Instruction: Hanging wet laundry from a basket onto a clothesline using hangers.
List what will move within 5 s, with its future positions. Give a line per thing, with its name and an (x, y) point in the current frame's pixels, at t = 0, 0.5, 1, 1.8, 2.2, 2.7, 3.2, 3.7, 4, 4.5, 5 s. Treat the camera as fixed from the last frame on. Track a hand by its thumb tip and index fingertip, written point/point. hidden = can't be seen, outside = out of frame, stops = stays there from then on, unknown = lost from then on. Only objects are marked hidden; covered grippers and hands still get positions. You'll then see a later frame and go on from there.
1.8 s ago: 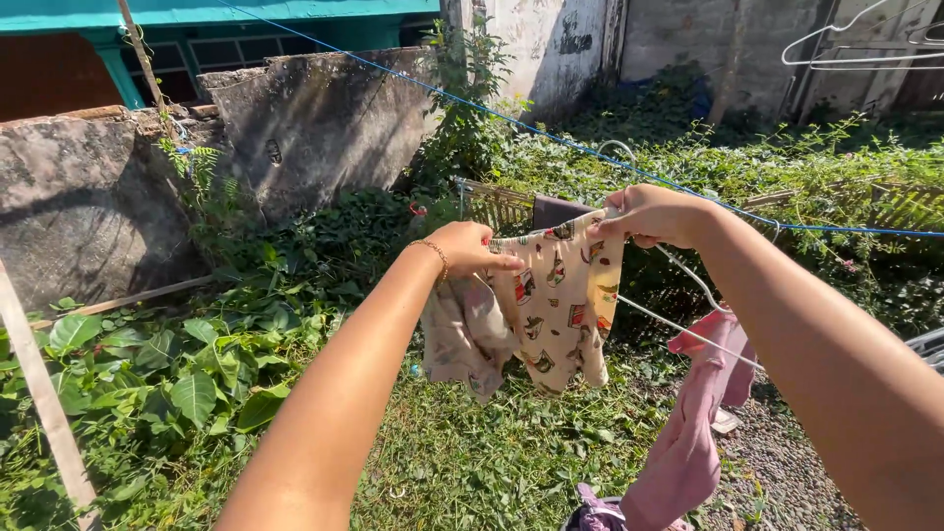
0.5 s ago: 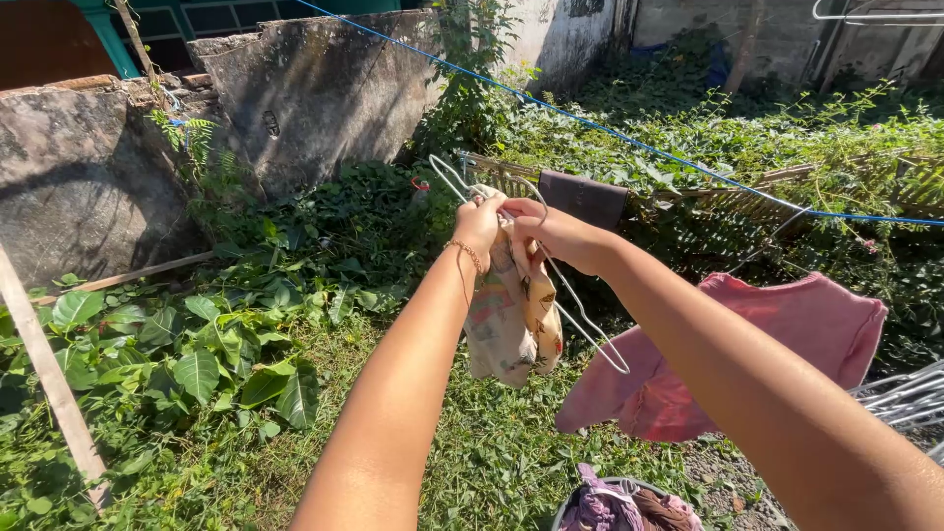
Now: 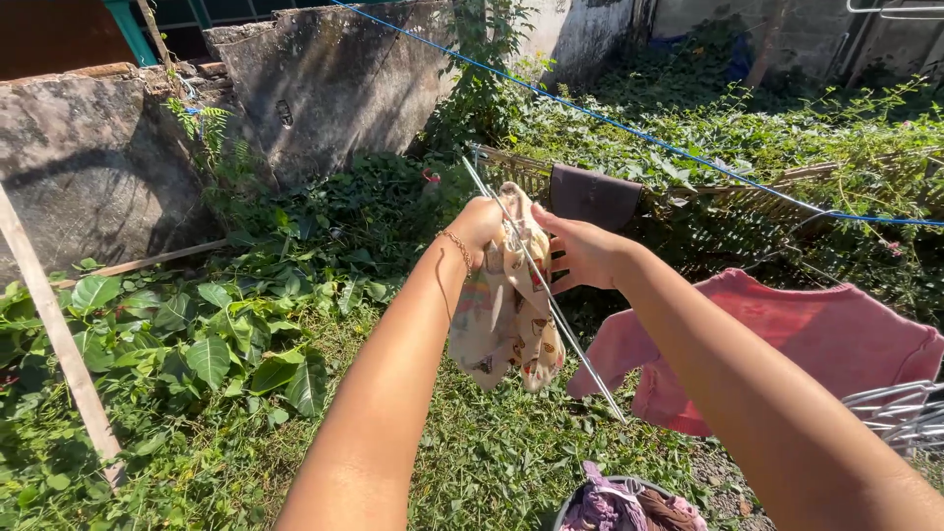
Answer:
white wire hanger: (543, 292) (521, 300) (516, 312) (532, 301) (528, 319) (506, 304) (509, 297) (522, 309) (549, 316) (533, 306) (484, 283)
cream shorts with red and brown print: (531, 295) (547, 300) (537, 308) (581, 327) (564, 339) (570, 339) (544, 374) (561, 345) (589, 328) (583, 340) (532, 374)
pale cream pants with faded print: (481, 322) (473, 358) (481, 350) (477, 335) (482, 352) (478, 334) (478, 365) (488, 346) (478, 347) (499, 335) (476, 341)
left hand: (512, 197)/(523, 212) (482, 249)/(486, 248) (500, 233)/(513, 235) (501, 212)/(508, 227) (515, 238)/(507, 267) (497, 208)/(505, 221) (516, 248)/(522, 263) (489, 232)/(500, 248) (495, 242)/(504, 255) (508, 219)/(519, 226) (454, 215)/(454, 220)
right hand: (533, 214)/(525, 228) (542, 254)/(521, 238) (540, 237)/(526, 239) (608, 283)/(596, 295) (561, 276)/(551, 273) (565, 288)/(555, 298) (524, 320)/(513, 317) (573, 301)/(559, 295) (613, 273)/(600, 272) (604, 301)/(601, 303) (499, 323)/(498, 303)

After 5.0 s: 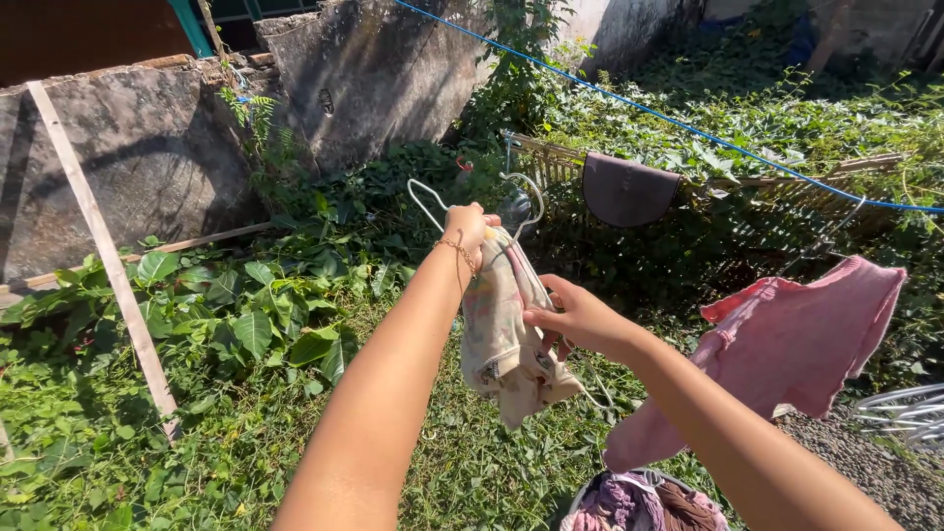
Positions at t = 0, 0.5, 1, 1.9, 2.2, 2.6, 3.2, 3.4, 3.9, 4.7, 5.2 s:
white wire hanger: (509, 273) (533, 264) (522, 269) (522, 274) (473, 291) (519, 273) (539, 283) (520, 274) (450, 298) (467, 321) (457, 325)
cream shorts with red and brown print: (558, 369) (569, 375) (564, 387) (556, 370) (555, 383) (562, 364) (597, 361) (570, 355) (544, 376) (534, 386) (528, 388)
pale cream pants with faded print: (499, 332) (499, 336) (505, 328) (465, 426) (496, 392) (501, 376) (454, 404) (455, 347) (476, 327) (424, 383) (429, 396)
left hand: (479, 202)/(480, 206) (482, 265)/(453, 254) (519, 397)/(503, 346) (524, 291)/(523, 303) (461, 355)/(478, 345) (493, 398)/(469, 394) (429, 278)/(449, 281) (441, 285)/(442, 267) (450, 267)/(435, 244) (457, 307)/(430, 300) (408, 374)/(402, 347)
right hand: (523, 314)/(523, 293) (535, 272)/(525, 268) (523, 282)/(511, 279) (510, 320)/(537, 295) (498, 306)/(519, 295) (521, 280)/(539, 277) (559, 274)/(568, 296) (535, 267)/(551, 288) (479, 318)/(504, 328) (487, 305)/(501, 321) (474, 302)/(497, 320)

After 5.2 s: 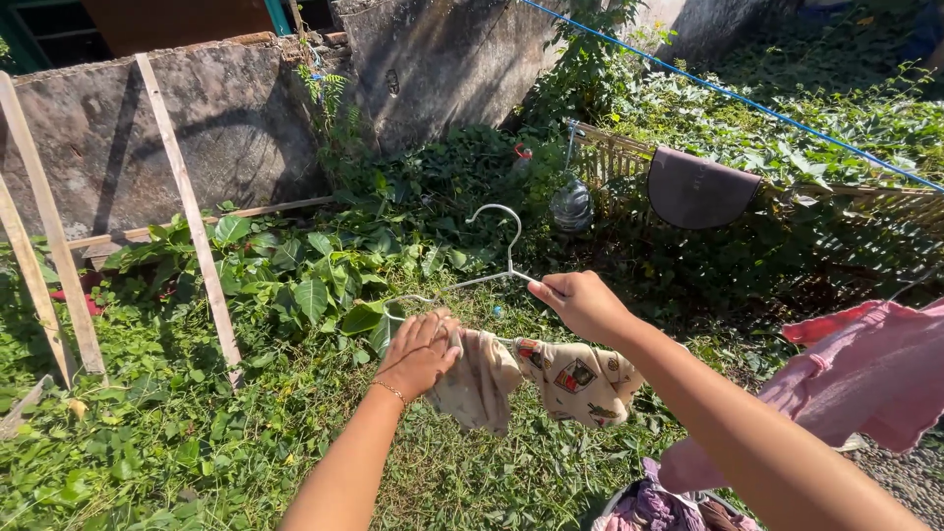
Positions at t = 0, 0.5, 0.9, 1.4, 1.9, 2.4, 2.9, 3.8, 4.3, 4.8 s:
white wire hanger: (510, 307) (498, 292) (498, 311) (526, 318) (535, 326) (540, 308) (554, 300) (546, 296) (546, 304) (550, 326)
cream shorts with red and brown print: (581, 379) (556, 370) (563, 372) (578, 403) (588, 408) (593, 387) (598, 378) (596, 387) (599, 384) (597, 409)
pale cream pants with faded print: (475, 378) (451, 349) (461, 359) (470, 397) (464, 379) (470, 349) (471, 363) (474, 367) (492, 368) (499, 396)
left hand: (456, 353)/(452, 325) (429, 306)/(412, 303) (443, 311)/(443, 291) (465, 330)/(455, 313) (408, 322)/(402, 323) (403, 323)/(395, 298) (413, 320)/(415, 304) (527, 323)/(514, 324) (533, 247)/(511, 211) (594, 259)/(562, 261)
right hand: (530, 285)/(553, 306) (517, 276)/(540, 299) (518, 302)/(542, 319) (546, 297)/(563, 321) (557, 307)/(566, 323) (565, 294)/(585, 316) (584, 279)/(615, 305) (571, 276)/(598, 302) (567, 286)/(595, 308) (573, 318)/(595, 335)

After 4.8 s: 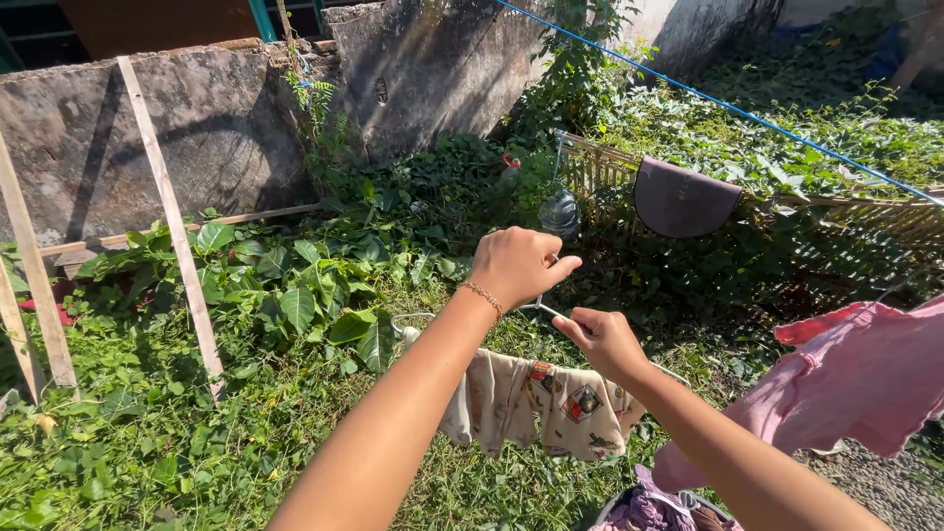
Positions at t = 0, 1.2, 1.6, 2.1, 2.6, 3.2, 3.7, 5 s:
white wire hanger: (534, 327) (502, 389) (497, 393) (501, 428) (500, 449) (497, 448) (490, 422) (485, 371)
cream shorts with red and brown print: (581, 410) (531, 411) (520, 409) (528, 438) (526, 463) (523, 459) (515, 436) (537, 409)
pale cream pants with faded print: (484, 398) (479, 449) (477, 445) (486, 468) (483, 486) (479, 483) (469, 462) (468, 427)
cream shirt with pink and green print: hidden outside outside outside outside outside (613, 450) (543, 333)
left hand: (576, 260)/(545, 263) (512, 354)/(500, 368) (504, 362)/(493, 380) (505, 402)/(491, 417) (502, 424)/(489, 437) (501, 422)/(489, 435) (492, 397)/(479, 410) (524, 310)/(515, 304)
right hand: (557, 319)/(579, 337) (637, 442)/(624, 455) (641, 477)/(638, 481) outside outside outside (641, 459)/(642, 453) (551, 272)/(550, 273)

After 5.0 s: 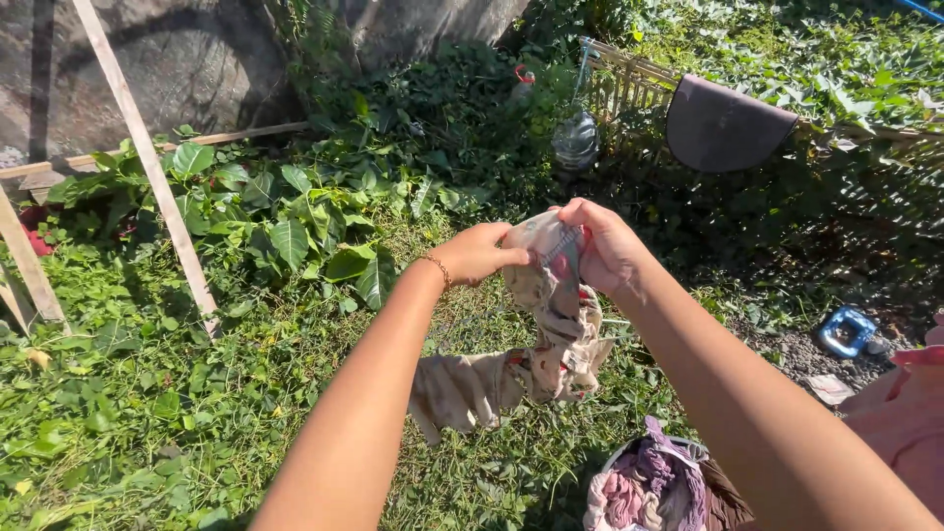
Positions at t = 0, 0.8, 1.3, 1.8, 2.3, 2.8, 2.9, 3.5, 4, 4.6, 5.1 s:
white wire hanger: (479, 327) (423, 310) (415, 386) (447, 351) (439, 334) (450, 366) (451, 367) (417, 349) (465, 320) (466, 327) (476, 341)
cream shorts with red and brown print: (538, 373) (498, 361) (470, 406) (525, 374) (512, 373) (529, 417) (499, 422) (470, 393) (471, 395) hidden hidden
pale cream pants with faded print: (457, 391) (410, 382) (395, 459) (441, 437) (425, 425) (434, 450) (428, 454) (377, 448) (417, 415) (419, 411) (414, 422)
cream shirt with pink and green print: (552, 288) (517, 261) (585, 306) (560, 251) (584, 281) (604, 299) (590, 323) (605, 306) (532, 371) (553, 376) (543, 390)
left hand: (530, 258)/(519, 248) (426, 213)/(413, 225) (482, 336)/(475, 295) (512, 297)/(483, 255) (489, 269)/(480, 274) (502, 256)/(502, 242) (502, 273)/(506, 286) (422, 289)/(424, 271) (481, 249)/(476, 237) (478, 253)/(461, 245) (498, 275)/(474, 247)
right hand: (567, 212)/(566, 213) (579, 213)/(580, 211) (577, 191)/(559, 191) (598, 159)/(568, 155) (694, 158)/(704, 140) (651, 175)/(605, 162) (641, 181)/(596, 167) (599, 213)/(556, 196) (515, 365)/(473, 281) (537, 307)/(523, 283) (552, 343)/(519, 310)

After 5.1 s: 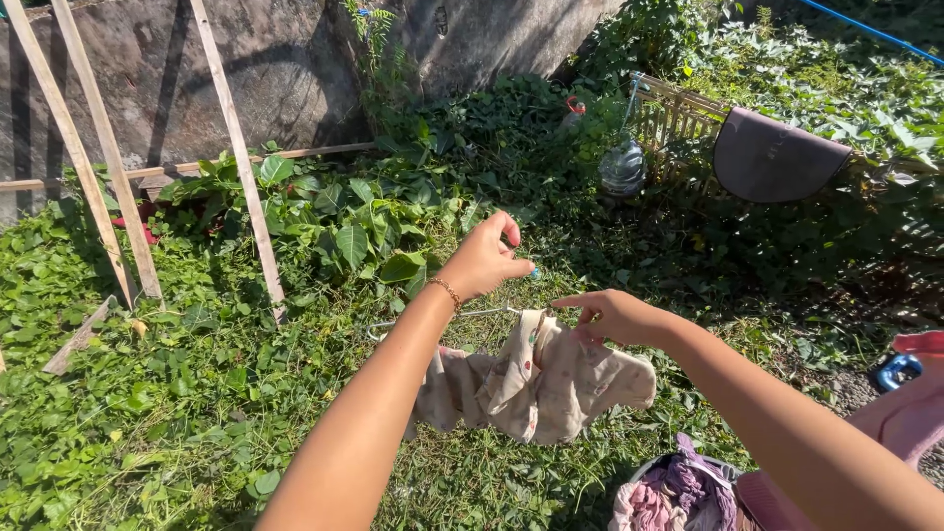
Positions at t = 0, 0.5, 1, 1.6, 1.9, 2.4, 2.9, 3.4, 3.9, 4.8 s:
white wire hanger: (509, 324) (549, 322) (577, 304) (600, 292) (651, 210) (761, 137) (875, 113) (845, 176) (833, 198) (839, 229)
pale cream pants with faded print: (450, 389) (494, 382) (529, 366) (549, 350) (591, 275) (668, 159) (788, 147) (776, 202) (818, 220) (934, 267)
cream shirt with pink and green print: (568, 376) (616, 376) (633, 363) (661, 373) (670, 324) (746, 256) (828, 247) (797, 289) (763, 275) (737, 269)
left hand: (532, 267)/(513, 242) (569, 276)/(554, 256) (610, 239)/(591, 222) (614, 218)/(593, 200) (610, 202)/(590, 179) (720, 181)/(702, 168) (817, 195)/(814, 165) (796, 236)/(786, 215) (756, 249)/(729, 237) (769, 218)/(752, 225)
right hand: (580, 336)/(551, 304) (598, 290)/(596, 293) (613, 320)/(612, 278) (644, 300)/(647, 287) (677, 234)/(677, 236) (776, 145)/(771, 154) (881, 129)/(875, 131) (839, 191)/(828, 192) (790, 242)/(779, 250) (867, 251)/(839, 262)

